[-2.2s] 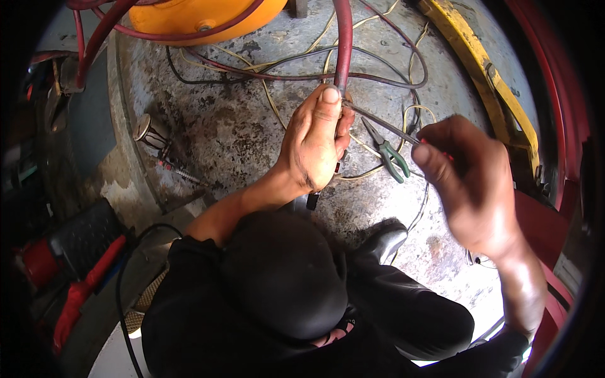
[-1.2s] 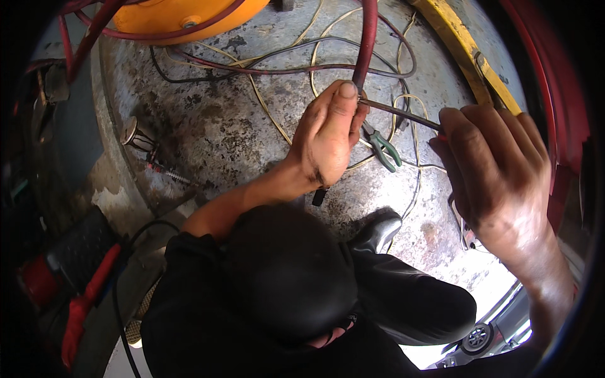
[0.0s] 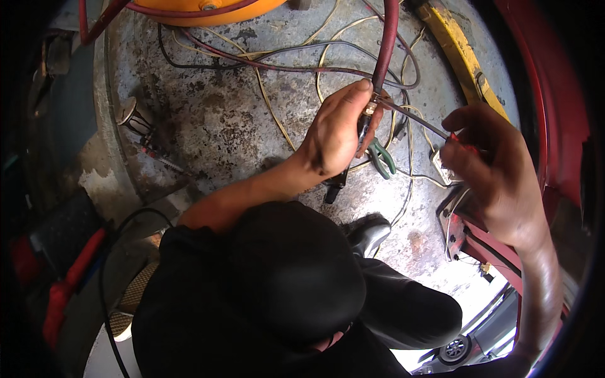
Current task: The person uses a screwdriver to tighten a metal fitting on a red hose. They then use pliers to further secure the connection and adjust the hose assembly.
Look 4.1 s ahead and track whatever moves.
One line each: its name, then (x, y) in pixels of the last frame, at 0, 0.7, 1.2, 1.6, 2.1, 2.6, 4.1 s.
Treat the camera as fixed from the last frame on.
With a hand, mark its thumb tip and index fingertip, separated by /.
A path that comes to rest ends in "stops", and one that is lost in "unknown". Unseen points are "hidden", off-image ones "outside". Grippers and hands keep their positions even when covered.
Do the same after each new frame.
red-handled screwdriver: (442, 134) (456, 160) (482, 151) (443, 161) (468, 122) (395, 130) (458, 153)
red air hose: (387, 49) (430, 58) (457, 54) (438, 65) (397, 43) (392, 54) (390, 59)
black air gun with gauge and brass fitting: (340, 176) (344, 186) (352, 170) (338, 187) (336, 155) (349, 152) (356, 148)
black power plug with cord: (401, 130) (401, 130) (401, 130) (401, 130) (401, 130) (413, 122) (458, 159)
left hand: (360, 76)/(387, 105) (408, 93)/(405, 130) (438, 77)/(416, 117) (412, 104)/(396, 127) (381, 59)/(374, 100) (374, 70)/(370, 112) (376, 70)/(374, 107)
right hand: (453, 138)/(455, 131) (475, 184)/(476, 160) (487, 172)/(492, 145) (449, 179)/(446, 161) (455, 128)/(459, 132) (391, 125)/(405, 127) (450, 159)/(455, 161)

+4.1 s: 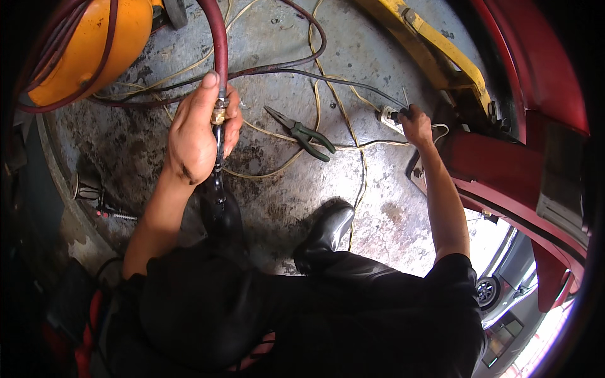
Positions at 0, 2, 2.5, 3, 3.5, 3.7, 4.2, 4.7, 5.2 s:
red-handled screwdriver: (407, 104) (292, 121) (297, 120) (315, 128) (313, 116) (308, 119) (329, 120) (295, 130) (294, 147)
red air hose: (220, 47) (242, 46) (252, 46) (265, 52) (266, 48) (271, 52) (267, 54) (262, 53) (272, 66)
black air gun with gauge and brass fitting: (218, 165) (228, 182) (235, 192) (242, 195) (244, 187) (247, 188) (260, 159) (258, 164) (258, 174)
black power plug with cord: (404, 112) hidden hidden hidden hidden hidden hidden (389, 115) (389, 115)
left hand: (205, 71)/(229, 109) (226, 68)/(255, 104) (240, 78)/(259, 108) (256, 81)/(266, 111) (259, 76)/(269, 108) (264, 78)/(269, 109) (253, 74)/(300, 94) (265, 78)/(283, 109) (276, 94)/(280, 120)
right hand: (400, 114)/(408, 114) (333, 146)/(302, 119) (339, 149)/(309, 114) (323, 139)/(325, 126) (363, 140)/(326, 118) (339, 142)/(321, 112) (348, 131)/(341, 115) (333, 167)/(301, 133) (307, 160)/(294, 138)

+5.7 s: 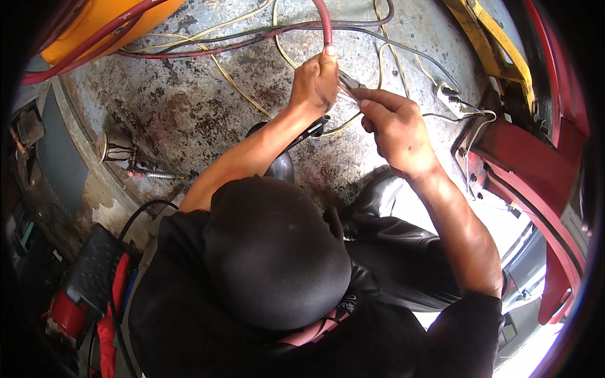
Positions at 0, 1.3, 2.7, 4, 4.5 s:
red-handled screwdriver: (359, 103) (318, 107) (317, 97) (324, 102) (328, 99)
red air hose: (325, 21) (254, 16) (262, 27) (270, 21) (269, 31)
black air gun with gauge and brass fitting: (313, 129) (271, 130) (268, 125) (268, 134) (273, 123)
left hand: (329, 49)/(333, 76) (271, 18)/(290, 52) (280, 15)/(287, 53) (285, 31)/(292, 59) (276, 24)/(303, 61)
right hand: (367, 105)/(356, 100) (330, 105)/(309, 93) (326, 102)/(315, 95) (331, 106)/(315, 97) (331, 108)/(331, 93)

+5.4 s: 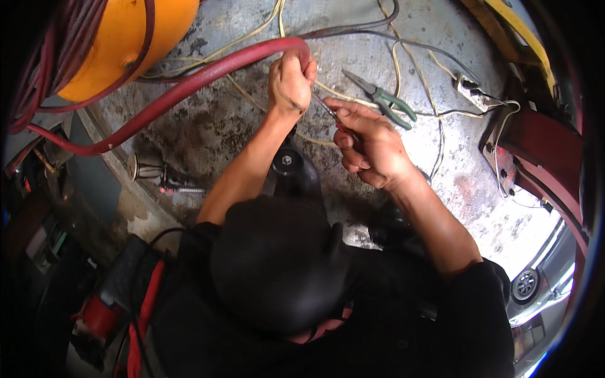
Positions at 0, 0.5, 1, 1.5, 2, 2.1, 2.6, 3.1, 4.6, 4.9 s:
red-handled screwdriver: (333, 114) (321, 93) (327, 102) (335, 93) (323, 86) (324, 89) (334, 94) (370, 78) (275, 133) (275, 133)
red air hose: (272, 46) (274, 33) (272, 35) (276, 23) (282, 20) (280, 24) (285, 25) (292, 28) outside outside
black air gun with gauge and brass fitting: (289, 142) (289, 138) (287, 140) (288, 132) (289, 135) (288, 138) (289, 137) (288, 136) (229, 134) (258, 118)
left hand: (286, 41)/(305, 70) (291, 37)/(309, 66) (289, 43)/(302, 67) (293, 34)/(317, 56) (294, 34)/(314, 60) (293, 39)/(312, 63) (292, 43)/(320, 66) (332, 95)/(312, 92) (275, 40)/(245, 22) (270, 47)/(255, 22)
right hand: (341, 113)/(325, 108) (338, 119)/(331, 98) (336, 106)/(322, 99) (342, 106)/(339, 88) (334, 102)/(331, 90) (333, 103)/(328, 91) (343, 101)/(339, 98) (367, 94)/(373, 76) outside/(299, 5) outside/(303, 6)

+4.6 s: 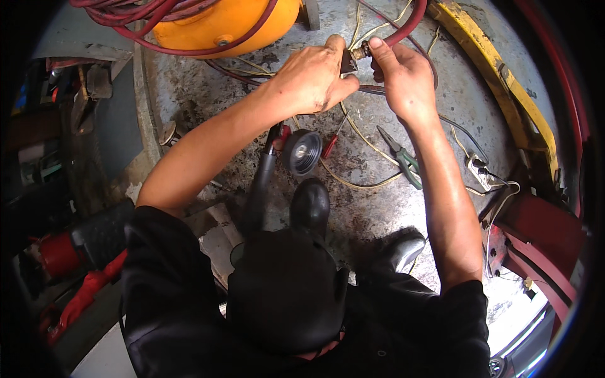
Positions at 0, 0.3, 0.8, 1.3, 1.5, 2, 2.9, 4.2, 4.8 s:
red air hose: (412, 23) (406, 21) (416, 30) (398, 26) (407, 30) (384, 38) (393, 44) (342, 37) (325, 40)
black air gun with gauge and brass fitting: (285, 137) (314, 133) (322, 132) (322, 158) (320, 162) (330, 168) (344, 192) (316, 151) (309, 150)
left hand: (350, 81)/(333, 58) (345, 84)/(342, 62) (355, 106)/(351, 87) (357, 130)/(351, 103) (352, 134)/(354, 106) (358, 146)/(348, 115) (366, 171)/(371, 155) (311, 54)/(351, 92) (297, 55)/(332, 96)
right hand: (372, 39)/(375, 63) (380, 40)/(377, 65) (394, 57)/(376, 65) (376, 53)/(372, 85) (393, 56)/(366, 72) (368, 75)/(359, 92) (391, 81)/(355, 97) (402, 176)/(411, 164) (400, 167)/(410, 157)

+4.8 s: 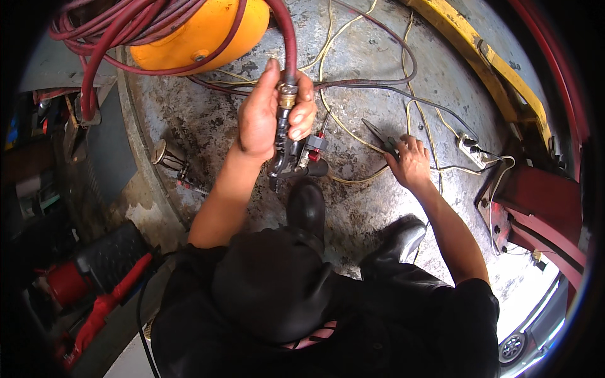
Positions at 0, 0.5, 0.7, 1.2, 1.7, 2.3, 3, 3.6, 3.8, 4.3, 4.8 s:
red-handled screwdriver: (323, 128) (338, 113) (344, 107) (281, 82) (257, 87) (319, 99) (351, 119) (394, 121) (391, 119) (386, 125) (418, 135)
red air hose: (289, 43) (297, 40) (293, 37) (313, 31) (315, 30) (322, 35) (352, 34) (365, 51) (359, 50) (346, 50) (266, 11)
black air gun with gauge and brass fitting: (288, 151) (286, 156) (284, 148) (300, 146) (303, 154) (316, 179) (335, 180) (344, 178) (346, 177) (323, 172) (307, 151)
left hand: (265, 61)/(303, 95) (277, 66)/(305, 104) (273, 56)/(301, 96) (293, 49)/(328, 92) (296, 50)/(330, 89) (311, 59)/(336, 96) (342, 63)/(360, 99) (358, 62)/(367, 98) (360, 63)/(370, 100) (327, 55)/(358, 96) (276, 55)/(300, 75)
right hand: (389, 156)/(397, 145) (310, 140)/(325, 138) (349, 126)/(357, 127) (385, 140)/(383, 125) (394, 135)/(394, 108) (413, 143)/(398, 118) (429, 137)/(420, 112) (436, 122)/(442, 109) (428, 119)/(438, 108) (430, 134)/(433, 117) (394, 154)/(403, 140)

